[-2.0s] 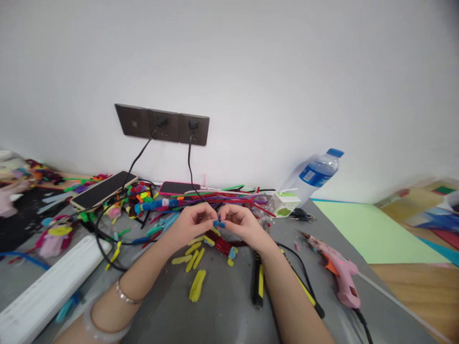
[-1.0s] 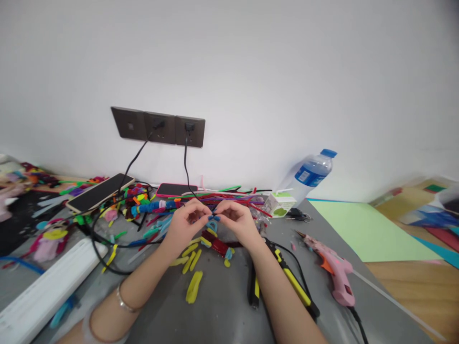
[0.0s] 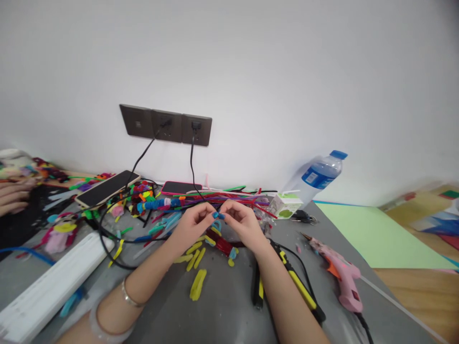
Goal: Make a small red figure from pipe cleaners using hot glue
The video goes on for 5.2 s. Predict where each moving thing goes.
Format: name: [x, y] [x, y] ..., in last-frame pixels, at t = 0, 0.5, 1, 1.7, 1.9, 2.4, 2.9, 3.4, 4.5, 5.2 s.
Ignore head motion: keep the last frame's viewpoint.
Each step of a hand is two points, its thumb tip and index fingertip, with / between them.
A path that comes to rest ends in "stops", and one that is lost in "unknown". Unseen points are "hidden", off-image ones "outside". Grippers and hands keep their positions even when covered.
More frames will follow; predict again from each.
left hand: [219, 213]/[215, 222] [216, 213]/[210, 224] [213, 213]/[207, 227] [216, 213]/[213, 222] [217, 213]/[215, 221] [218, 219]/[215, 228] [215, 221]/[211, 231] [216, 218]/[211, 230] [219, 216]/[214, 226] [216, 215]/[210, 224]

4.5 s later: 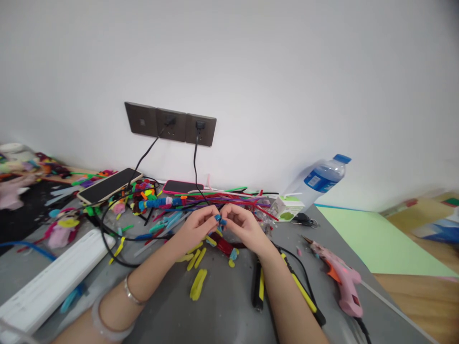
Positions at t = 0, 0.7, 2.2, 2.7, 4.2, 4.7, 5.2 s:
black and yellow pliers: [271, 270] [271, 270] [271, 270] [271, 270] [313, 305] [243, 333] [234, 316]
left hand: [222, 216]/[216, 226] [219, 215]/[212, 224] [217, 215]/[215, 219] [216, 216]/[216, 215] [220, 222]/[218, 223] stops
right hand: [221, 218]/[223, 221] [219, 217]/[221, 219] [225, 211]/[223, 210] [279, 237]/[276, 232] [299, 316]/[280, 273] [257, 327]/[242, 283] [248, 312]/[237, 266]

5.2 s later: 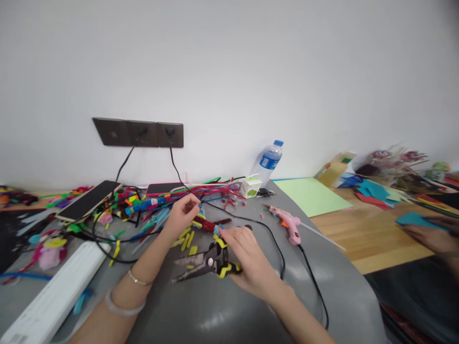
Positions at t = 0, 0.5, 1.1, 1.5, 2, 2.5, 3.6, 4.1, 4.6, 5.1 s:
pink hot glue gun: [290, 223] [290, 223] [290, 223] [290, 223] [290, 223] [290, 223] [290, 223] [290, 223] [288, 222] [301, 222]
black and yellow pliers: [217, 259] [254, 251] [241, 264] [242, 267] [242, 271] [239, 278] [226, 206] [223, 209] stops
short black pipe cleaner piece: hidden [214, 218] [221, 227] [223, 230] hidden hidden hidden hidden hidden hidden
left hand: [201, 207]/[198, 207] [215, 220]/[209, 223] [220, 229]/[216, 232] [222, 234]/[217, 236] [222, 240]/[220, 241] [224, 242]/[221, 243] [197, 208]/[199, 210] [218, 228]/[227, 227] [194, 228]/[203, 215] [195, 228]/[203, 219]
right hand: [230, 261]/[216, 230] [251, 261]/[243, 243] [240, 281]/[233, 263] [244, 288]/[238, 276] [244, 295]/[234, 276] [234, 295]/[229, 279] [230, 215]/[222, 199] [238, 208]/[231, 200] [289, 228]/[299, 238] [298, 227]/[302, 236]

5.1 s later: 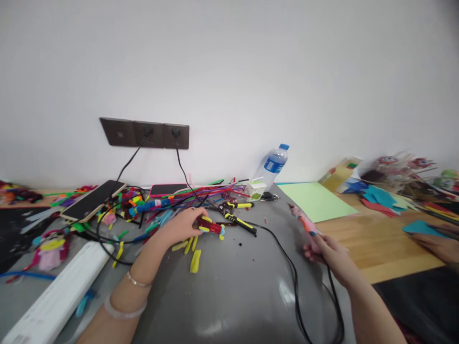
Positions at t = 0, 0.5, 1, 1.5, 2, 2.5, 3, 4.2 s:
pink hot glue gun: [308, 227] [340, 202] [256, 173] [239, 188] [237, 190] stops
red pipe cleaner figure: [211, 226] [211, 218] [207, 202] [199, 187] stops
left hand: [200, 230]/[208, 221] [200, 222]/[209, 211] [200, 211]/[205, 198] [196, 200]/[193, 189] [195, 198]/[191, 188] stops
right hand: [306, 233]/[310, 242] [322, 211]/[325, 219] [253, 184]/[244, 191] [236, 196]/[233, 206] [233, 199]/[235, 212] [233, 200]/[232, 210] [232, 200]/[237, 213] [231, 203]/[237, 213]

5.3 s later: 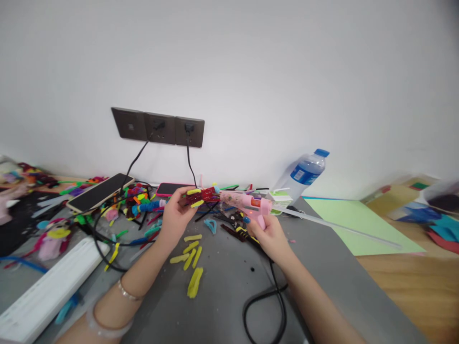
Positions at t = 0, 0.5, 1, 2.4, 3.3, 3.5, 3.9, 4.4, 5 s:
pink hot glue gun: [252, 204] [258, 204] [252, 207] [248, 208] [324, 217] [372, 265] [361, 271] [338, 262] [337, 263]
right hand: [242, 218]/[253, 231] [245, 216]/[242, 218] [241, 220]/[245, 228] [240, 222]/[249, 233] [318, 225]/[300, 231] [355, 272]/[344, 273] [344, 273]/[345, 277] [330, 264]/[335, 272] [260, 270]/[252, 271]

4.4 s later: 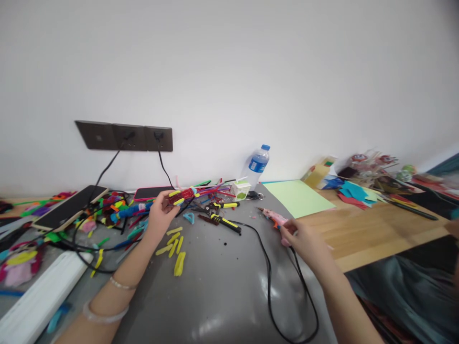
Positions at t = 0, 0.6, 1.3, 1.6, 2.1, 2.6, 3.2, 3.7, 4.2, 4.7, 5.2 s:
red pipe cleaner figure: [183, 195] [183, 195] [184, 196] [182, 195] [181, 195] [173, 191] [185, 196] stops
left hand: [180, 205]/[176, 194] [181, 206]/[177, 195] [181, 206]/[177, 195] [180, 205]/[176, 194] [180, 205]/[175, 193] [172, 200]/[168, 190] [179, 204]/[177, 193] [179, 208]/[180, 194] stops
right hand: [276, 227]/[280, 232] [232, 244]/[226, 246] [227, 234]/[225, 237] [208, 238]/[205, 240] [187, 217]/[178, 221] [193, 174]/[196, 170] [200, 185]/[201, 185] [196, 190]/[199, 191] [197, 194]/[196, 194] [194, 195]/[195, 196] [193, 193]/[194, 194]

